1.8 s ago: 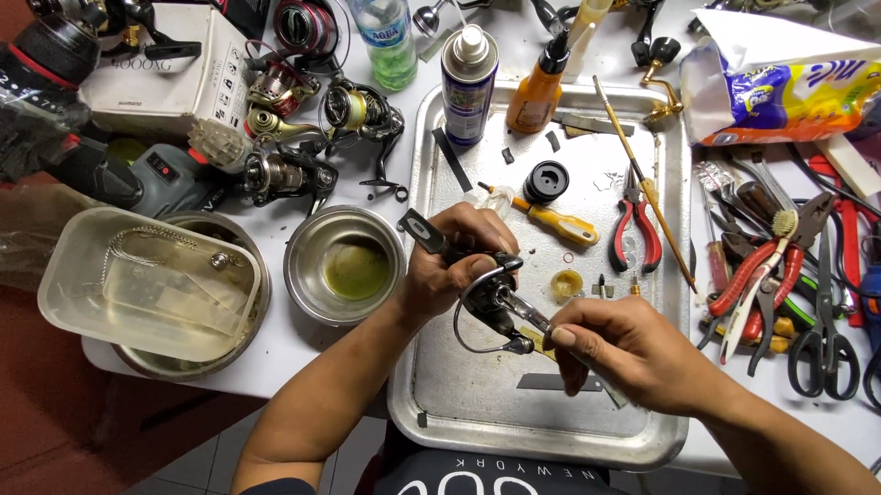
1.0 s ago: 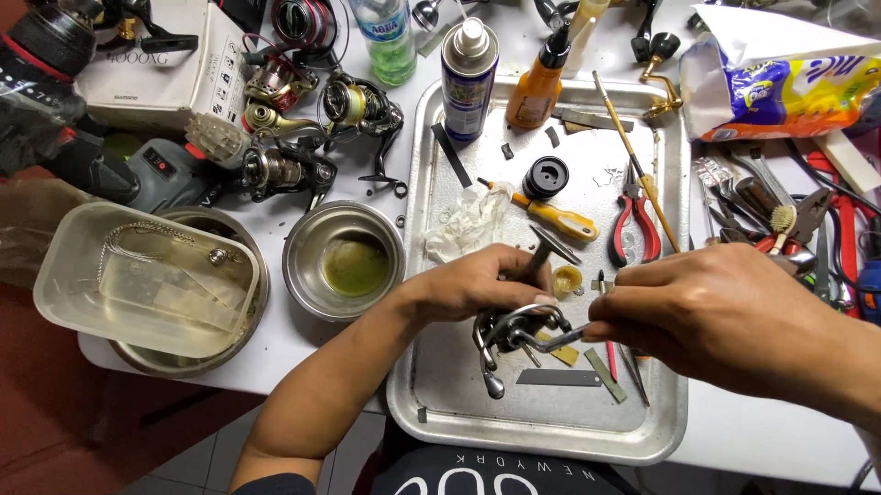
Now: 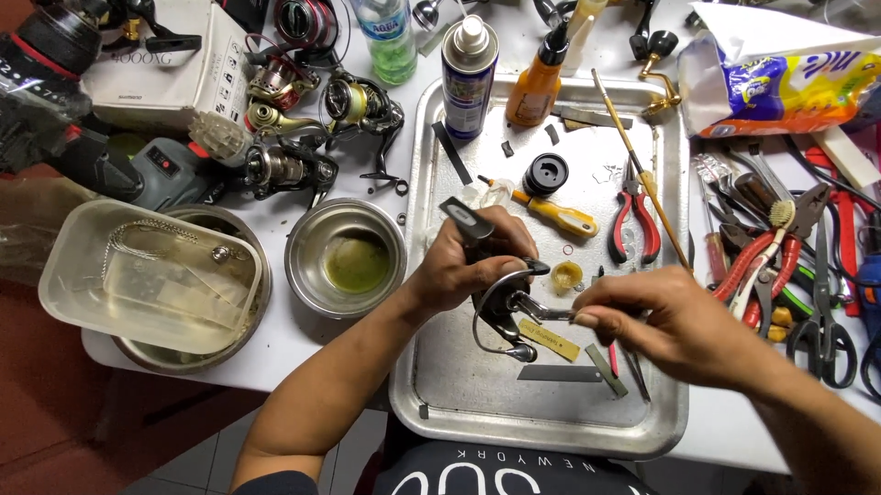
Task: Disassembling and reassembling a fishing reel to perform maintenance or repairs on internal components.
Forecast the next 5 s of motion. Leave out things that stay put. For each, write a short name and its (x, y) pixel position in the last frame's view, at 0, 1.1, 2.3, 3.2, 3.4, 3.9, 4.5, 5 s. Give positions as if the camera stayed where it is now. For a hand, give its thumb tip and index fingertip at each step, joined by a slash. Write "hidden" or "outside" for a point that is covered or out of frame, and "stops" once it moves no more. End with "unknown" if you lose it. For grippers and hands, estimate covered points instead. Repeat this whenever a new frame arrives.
chrome offset ring wrench: (567, 315) (595, 331) (563, 314) (571, 325) (571, 331) (626, 344) (565, 322) (567, 324)
left hand: (518, 266)/(526, 252) (509, 243)/(528, 251) (514, 253)/(531, 263) (532, 273)/(548, 286) (530, 280)/(546, 293) (519, 252)/(536, 266) (517, 256)/(534, 265) (523, 267)/(541, 280)
right hand: (581, 322)/(574, 325) (613, 334)/(603, 336) (573, 322)/(575, 319) (581, 335)/(582, 333) (582, 340)/(595, 341) (645, 341)/(627, 347) (576, 328)/(573, 332) (577, 333)/(587, 338)

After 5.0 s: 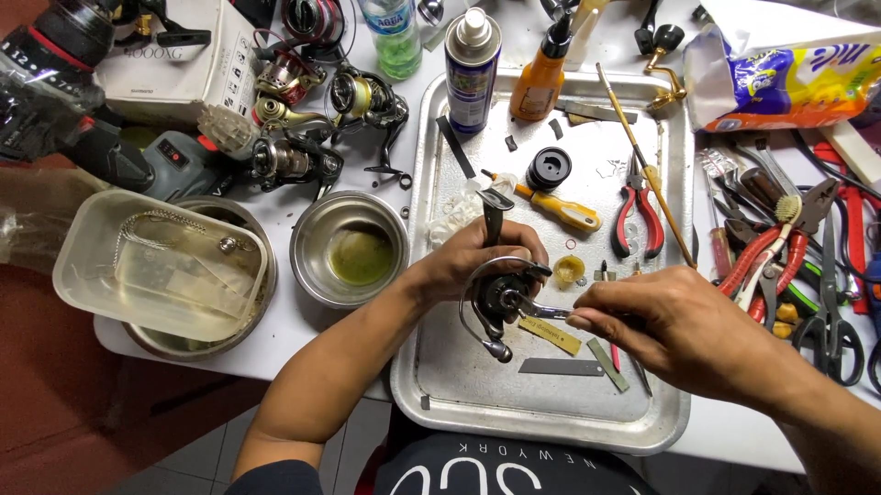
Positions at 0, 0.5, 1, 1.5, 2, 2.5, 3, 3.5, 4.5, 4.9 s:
chrome offset ring wrench: (567, 315) (630, 328) (572, 321) (567, 311) (564, 305) (566, 304) (563, 301) (571, 317) (577, 329) (563, 308)
left hand: (523, 256)/(541, 271) (510, 240)/(531, 247) (518, 253)/(538, 263) (522, 255)/(543, 269) (523, 250)/(540, 258) (522, 243)/(542, 255) (515, 239)/(537, 251) (516, 245)/(540, 254) stops
right hand: (577, 323)/(586, 329) (650, 329)/(634, 330) (584, 331)/(585, 328) (577, 319)/(598, 322) (571, 308)/(580, 314) (576, 310)/(580, 313) (571, 306)/(577, 310) (581, 318)/(584, 325) (584, 348)/(581, 341) (569, 322)/(568, 314)

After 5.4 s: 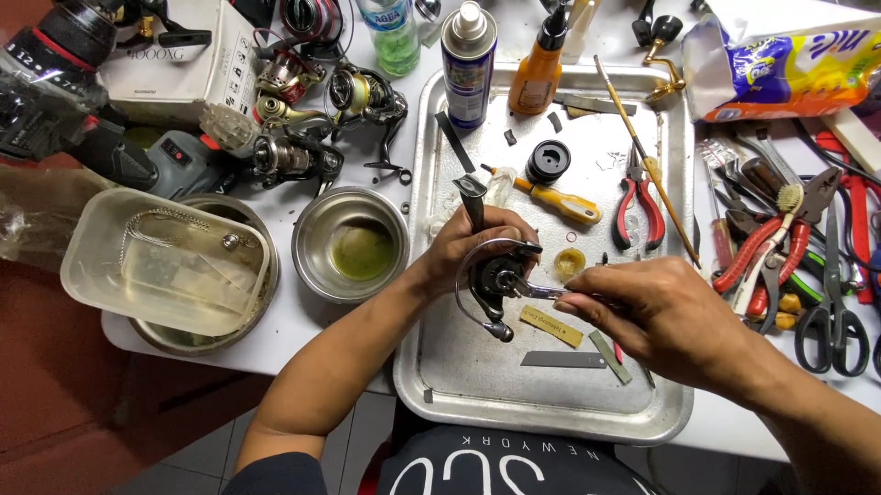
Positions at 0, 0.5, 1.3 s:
black spinning fishing reel body: (496, 269) (498, 272) (509, 253)
chrome offset ring wrench: (559, 294) (563, 298) (541, 338)
left hand: (514, 234)/(537, 248) (519, 240)/(539, 251) (496, 200)/(531, 217)
right hand: (565, 310)/(578, 313) (567, 311)/(591, 316) (535, 351)/(558, 341)

